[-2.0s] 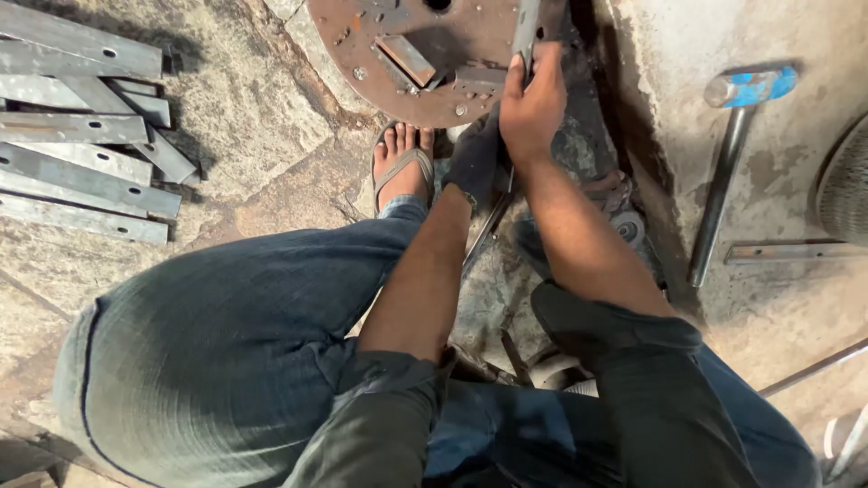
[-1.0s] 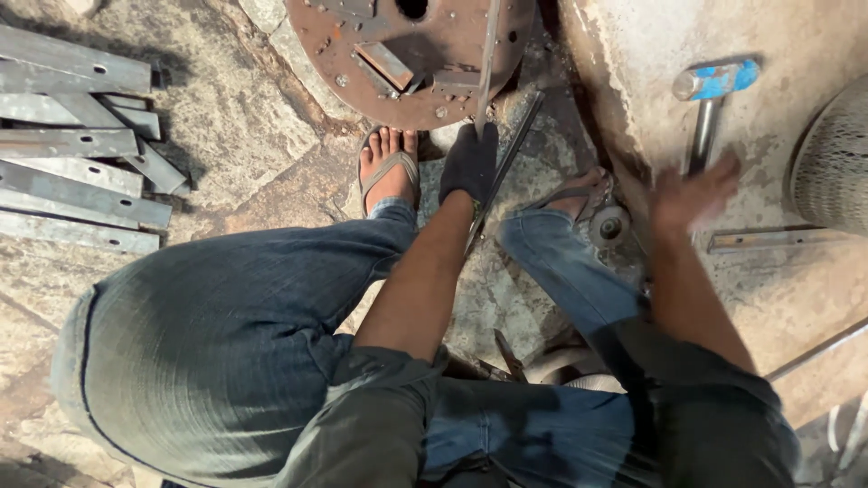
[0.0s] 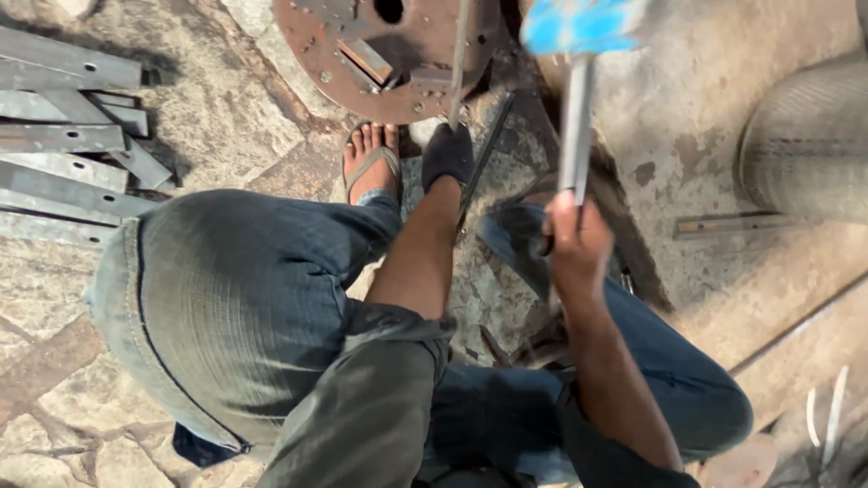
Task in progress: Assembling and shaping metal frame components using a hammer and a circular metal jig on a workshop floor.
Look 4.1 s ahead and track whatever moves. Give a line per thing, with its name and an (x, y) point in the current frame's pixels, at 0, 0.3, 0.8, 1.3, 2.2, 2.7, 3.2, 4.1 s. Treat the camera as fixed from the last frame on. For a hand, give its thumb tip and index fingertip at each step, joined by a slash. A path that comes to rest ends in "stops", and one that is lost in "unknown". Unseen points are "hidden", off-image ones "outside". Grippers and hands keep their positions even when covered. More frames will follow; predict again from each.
blue-headed hammer with steel handle: (575, 136) (603, 107) (535, 154) (730, 123) (785, 146) (497, 170) (550, 148) (641, 112)
flat steel strip with holes: (460, 54) (462, 52) (465, 44) (478, 42) (467, 52) (498, 8) (439, 40) (439, 50)
left hand: (461, 124)/(456, 136) (462, 126)/(458, 138) (464, 135)/(458, 147) (470, 142)/(462, 151) (467, 146)/(461, 157) (473, 157)/(462, 163) (442, 149)/(435, 160) (440, 140)/(436, 150)
right hand: (563, 200)/(551, 216) (552, 152)/(553, 146) (521, 213)/(523, 229) (626, 201)/(604, 197) (645, 200)/(632, 194) (485, 198)/(492, 215) (513, 203)/(517, 216) (551, 196)/(548, 199)

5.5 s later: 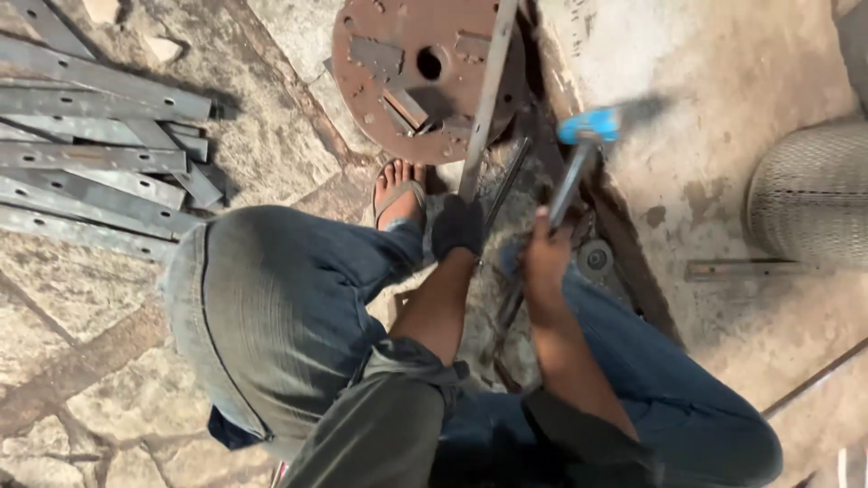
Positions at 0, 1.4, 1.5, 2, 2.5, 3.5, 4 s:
blue-headed hammer with steel handle: (559, 206) (787, 174) stops
flat steel strip with holes: (490, 95) (854, 285) outside outside outside (830, 233) (823, 232)
thin square steel rod: (496, 206) (496, 206) (496, 206) (502, 211) (604, 194) (797, 238) (806, 245)
left hand: (477, 189)/(462, 199) (653, 269)/(663, 269) (607, 220)/(581, 201) (509, 213)/(495, 205) (578, 221)/(575, 213) (840, 221)/(832, 200) (844, 217)/(837, 202)
right hand: (538, 200)/(532, 223) (846, 286)/(826, 275) (849, 292)/(822, 280) (809, 269)/(790, 260) (803, 279)/(795, 273) (778, 270)/(764, 275) (775, 264)/(764, 270)

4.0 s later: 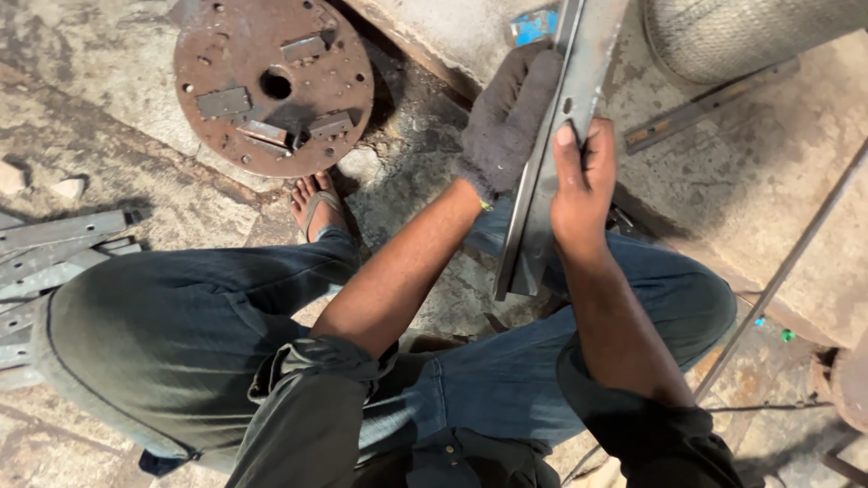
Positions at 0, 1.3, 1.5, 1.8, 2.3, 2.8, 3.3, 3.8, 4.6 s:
flat steel strip with holes: (580, 81) (597, 84) (597, 82) (597, 86) (599, 78) (579, 86) (576, 80) (644, 53) (601, 84)
thin square steel rod: (549, 106) (566, 114) (567, 116) (569, 113) (564, 108) (547, 117) (547, 102) (528, 85) (564, 103)
left hand: (551, 67)/(562, 53) (561, 74)/(575, 61) (571, 79)/(579, 53) (574, 85)/(581, 49) (563, 74)/(572, 63) (549, 77)/(557, 75) (547, 76)/(554, 74) (533, 46)/(547, 49) (571, 80)/(578, 66)
right hand: (565, 132)/(566, 142) (585, 124)/(582, 130) (590, 124)/(588, 130) (588, 125)/(587, 132) (584, 128)/(582, 136) (567, 131)/(564, 136) (564, 128)/(560, 133) (608, 121)/(594, 108) (590, 123)/(587, 135)

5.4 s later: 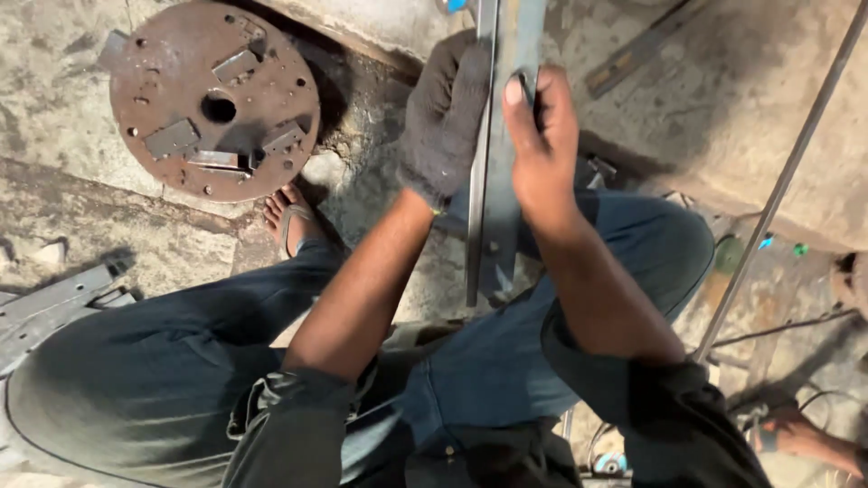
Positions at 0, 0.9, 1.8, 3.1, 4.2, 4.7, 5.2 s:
flat steel strip with holes: (518, 61) (508, 58) (510, 68) (498, 68) (515, 104) (515, 95) (522, 68)
thin square steel rod: (484, 95) (473, 87) (479, 102) (453, 87) (496, 125) (496, 118) (504, 92)
left hand: (473, 76)/(483, 62) (461, 55)/(477, 38) (464, 76)/(479, 64) (436, 63)/(459, 34) (501, 99)/(493, 41) (499, 96)/(499, 45) (516, 88)/(490, 8)
right hand: (512, 89)/(512, 100) (503, 91)/(505, 99) (506, 99)/(510, 112) (473, 124)/(489, 76) (510, 127)/(500, 89) (512, 126)/(489, 92) (519, 123)/(495, 90)

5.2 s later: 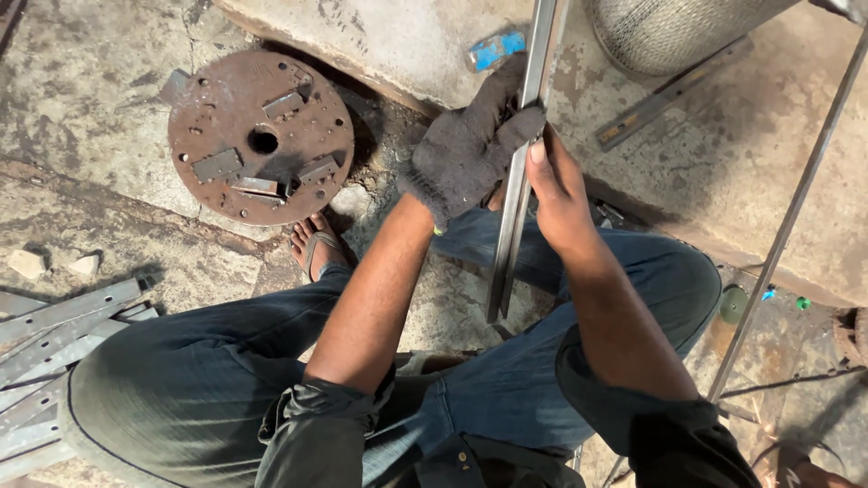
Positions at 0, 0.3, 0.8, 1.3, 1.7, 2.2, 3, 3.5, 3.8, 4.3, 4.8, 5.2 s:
flat steel strip with holes: (541, 102) (513, 99) (435, 82) (463, 71) (476, 68) (491, 54) (485, 70) (481, 81) (491, 72) (490, 61) (502, 72) (512, 73)
thin square steel rod: (526, 119) (506, 113) (439, 115) (447, 90) (457, 88) (461, 65) (465, 80) (462, 90) (478, 77) (474, 63) (487, 78) (495, 80)
left hand: (537, 115)/(517, 51) (536, 119)/(500, 71) (438, 60)/(432, 70) (432, 49)/(418, 30) (437, 52)/(425, 2) (479, 65)/outside (494, 79)/(439, 2) (487, 73)/(457, 11) (483, 130)/(474, 90) (492, 142)/(479, 81) (491, 125)/(473, 73) (488, 87)/(495, 52)
right hand: (538, 147)/(515, 120) (503, 164)/(511, 146) (447, 198)/(487, 136) (461, 196)/(466, 176) (462, 196)/(463, 189) (471, 193)/(472, 193) (479, 187)/(471, 192) (469, 195)/(460, 190) (473, 192)/(466, 204) (477, 195)/(467, 204) (481, 186)/(475, 202) (488, 176)/(482, 195)

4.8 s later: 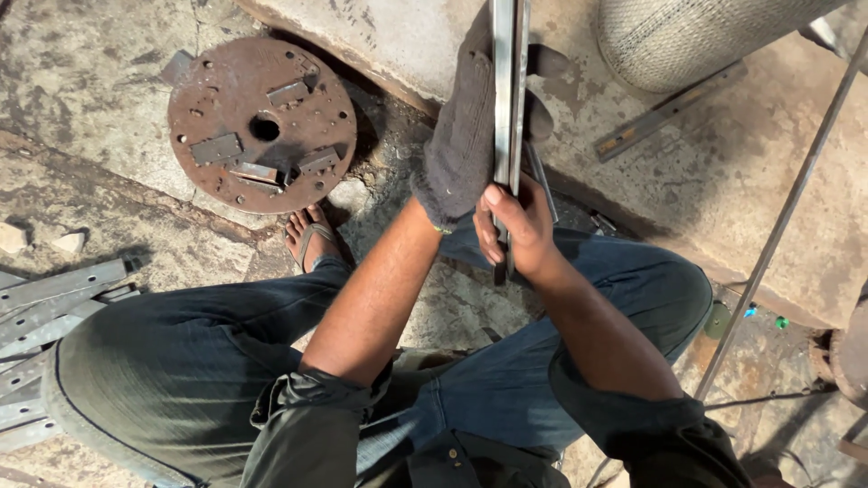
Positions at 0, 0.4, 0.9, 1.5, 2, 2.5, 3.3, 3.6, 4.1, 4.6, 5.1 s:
flat steel strip with holes: (519, 79) (529, 80) (528, 56) (480, 45) (504, 55) (502, 94) (452, 102) (439, 96) (436, 79) (465, 59) (500, 124)
thin square steel rod: (503, 84) (514, 86) (442, 85) (461, 46) (486, 63) (496, 102) (438, 108) (431, 103) (429, 86) (384, 109) (389, 161)
left hand: (504, 130)/(489, 78) (509, 92)/(514, 58) (435, 47)/(440, 12) (470, 66)/(456, 25) (529, 86)/(483, 3) (466, 115)/(468, 38) (393, 72)/(378, 58) (387, 54)/(404, 58) (407, 39)/(418, 34) (373, 84)/(403, 92) (394, 144)/(382, 144)
right hand: (492, 189)/(485, 205) (500, 180)/(491, 199) (492, 178)/(511, 158) (476, 180)/(501, 125) (486, 185)/(519, 123) (514, 183)/(528, 120) (512, 189)/(506, 139) (498, 192)/(498, 136) (513, 188)/(507, 131) (590, 125)/(560, 65) (618, 141)/(607, 116)

